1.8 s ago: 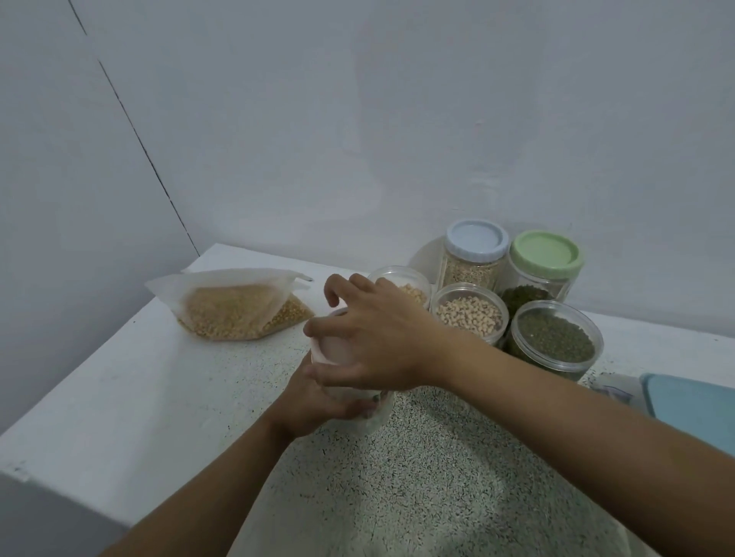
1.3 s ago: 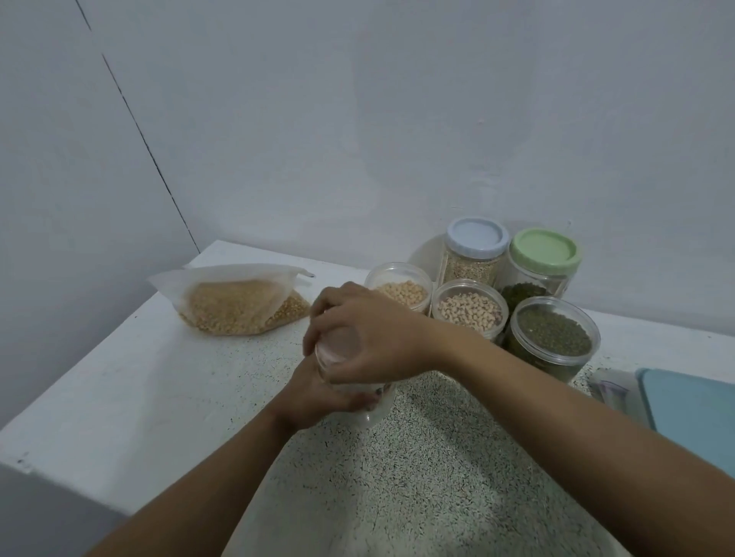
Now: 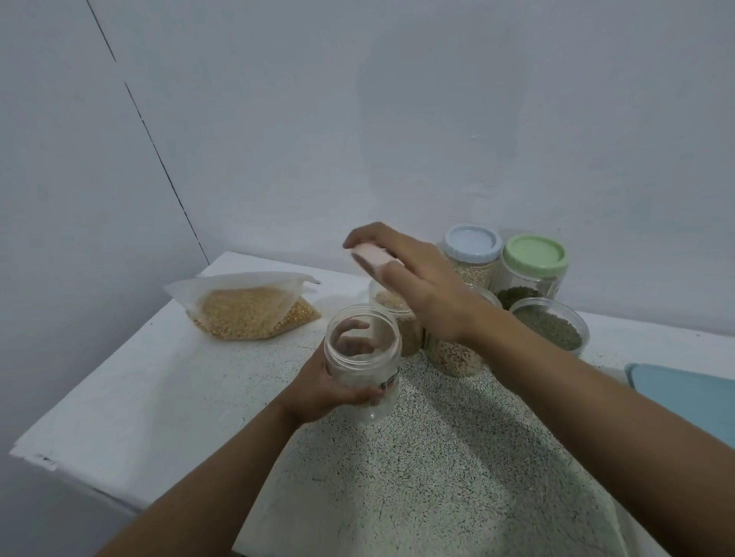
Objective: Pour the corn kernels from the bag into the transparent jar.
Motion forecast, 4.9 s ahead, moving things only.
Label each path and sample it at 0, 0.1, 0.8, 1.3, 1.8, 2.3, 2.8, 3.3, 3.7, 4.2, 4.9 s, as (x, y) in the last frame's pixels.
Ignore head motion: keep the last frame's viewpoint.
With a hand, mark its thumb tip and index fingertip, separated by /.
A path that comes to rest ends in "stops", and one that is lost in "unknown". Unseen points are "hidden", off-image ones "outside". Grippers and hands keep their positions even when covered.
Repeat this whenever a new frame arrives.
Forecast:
pink jar lid: (377, 262) (404, 284) (439, 407) (439, 417) stops
zip bag of corn kernels: (243, 307) (243, 307) (243, 307) (243, 307) (243, 307) (243, 307) (234, 309) (220, 294) (190, 278) (173, 253) (206, 312)
transparent jar with label: (364, 365) (364, 366) (385, 365) (379, 368) stops
left hand: (380, 393)/(365, 331) (377, 396)/(363, 333) (400, 402)/(377, 334) (386, 405)/(381, 334) (279, 318)/(290, 302) (208, 249)/(213, 255) (240, 278)/(242, 284) (237, 261)/(246, 266) (215, 241)/(214, 247) (203, 173)/(199, 185) (222, 259)/(240, 272)
right hand: (372, 269)/(349, 253) (396, 277)/(375, 271) (438, 390)/(432, 370) (436, 322)/(425, 329) (341, 262)/(339, 276) (262, 262)/(284, 266) (260, 276)/(275, 280) (253, 256)/(256, 256) (239, 248)/(240, 247) (239, 173)/(238, 168) (222, 264)/(228, 261)

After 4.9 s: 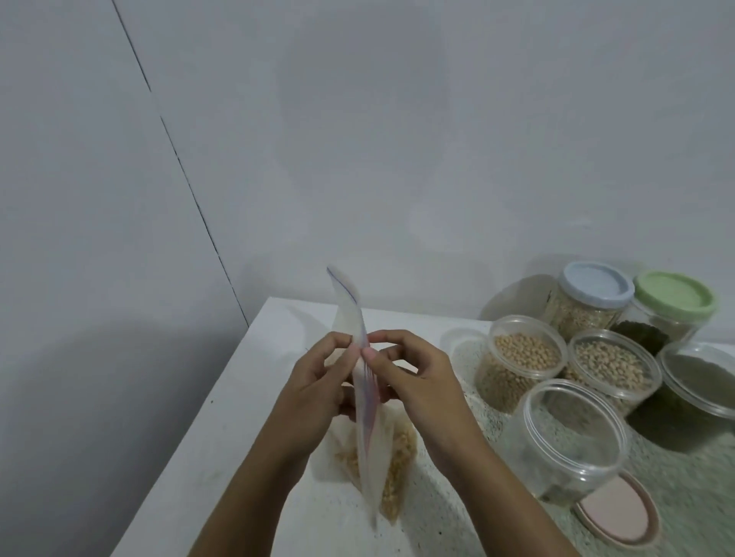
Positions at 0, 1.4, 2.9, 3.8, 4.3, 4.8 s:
zip bag of corn kernels: (371, 425) (360, 408) (354, 383) (355, 349) (359, 352) (367, 354)
left hand: (358, 342)/(377, 355) (300, 371)/(290, 397) (324, 303)/(336, 308) (290, 279)/(296, 293) (263, 314)/(273, 321) (277, 312)/(293, 312)
right hand: (362, 350)/(361, 343) (414, 369)/(385, 331) (342, 254)/(355, 275) (349, 225)/(353, 240) (353, 234)/(355, 248) (357, 234)/(359, 247)

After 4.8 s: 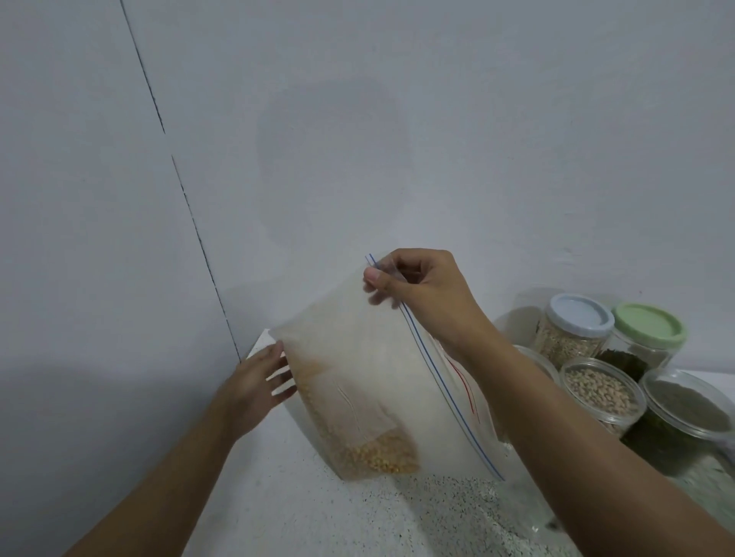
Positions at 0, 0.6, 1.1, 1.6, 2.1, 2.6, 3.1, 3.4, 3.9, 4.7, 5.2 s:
zip bag of corn kernels: (377, 385) (374, 378) (365, 319) (406, 292) (449, 298) (492, 313) (516, 327) (526, 334) (547, 356) (554, 331) (563, 332)
left hand: (280, 345)/(295, 345) (285, 330)/(295, 331) (272, 262)/(279, 267) (292, 228)/(297, 232) (306, 215)/(319, 221) (334, 200)/(352, 207) (345, 200)/(366, 207) (352, 195)/(370, 205) (376, 204)/(394, 211) (387, 155)/(410, 166) (385, 145)/(408, 156)
right hand: (370, 271)/(371, 283) (374, 270)/(377, 283) (395, 211)/(395, 223) (460, 148)/(457, 163) (541, 133)/(535, 153) (640, 156)/(625, 177) (695, 188)/(686, 204) (708, 199)/(712, 212) (725, 232)/outside outside outside

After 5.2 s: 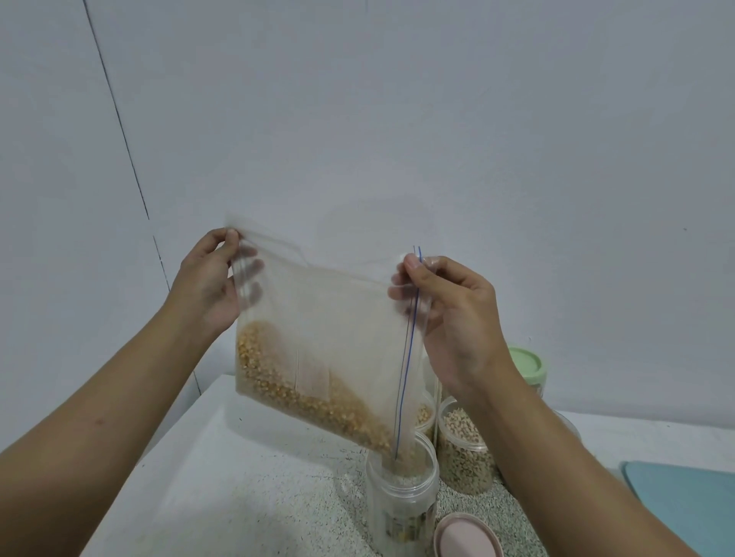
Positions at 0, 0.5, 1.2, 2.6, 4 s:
right hand: (403, 263)/(416, 280) (402, 269)/(415, 286) (406, 275)/(424, 295) (411, 273)/(426, 288) (409, 274)/(418, 286)

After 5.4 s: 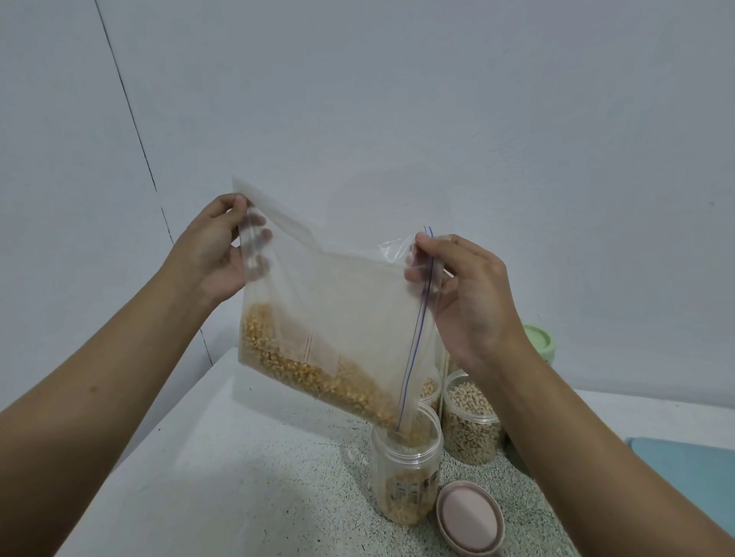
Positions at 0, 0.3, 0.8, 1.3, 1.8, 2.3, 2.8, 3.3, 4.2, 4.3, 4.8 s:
left hand: (248, 199)/(251, 208) (249, 199)/(252, 206) (249, 195)/(253, 205) (254, 194)/(258, 203) (254, 193)/(259, 202) (252, 194)/(256, 201) (255, 194)/(259, 201) (260, 193)/(264, 199) (264, 193)/(269, 193) stops
right hand: (416, 241)/(425, 254) (417, 244)/(426, 259) (421, 243)/(429, 257) (426, 246)/(434, 259) (428, 245)/(433, 259) (427, 245)/(430, 256) (428, 245)/(434, 258) (429, 246)/(437, 259) (431, 244)/(436, 255) stops

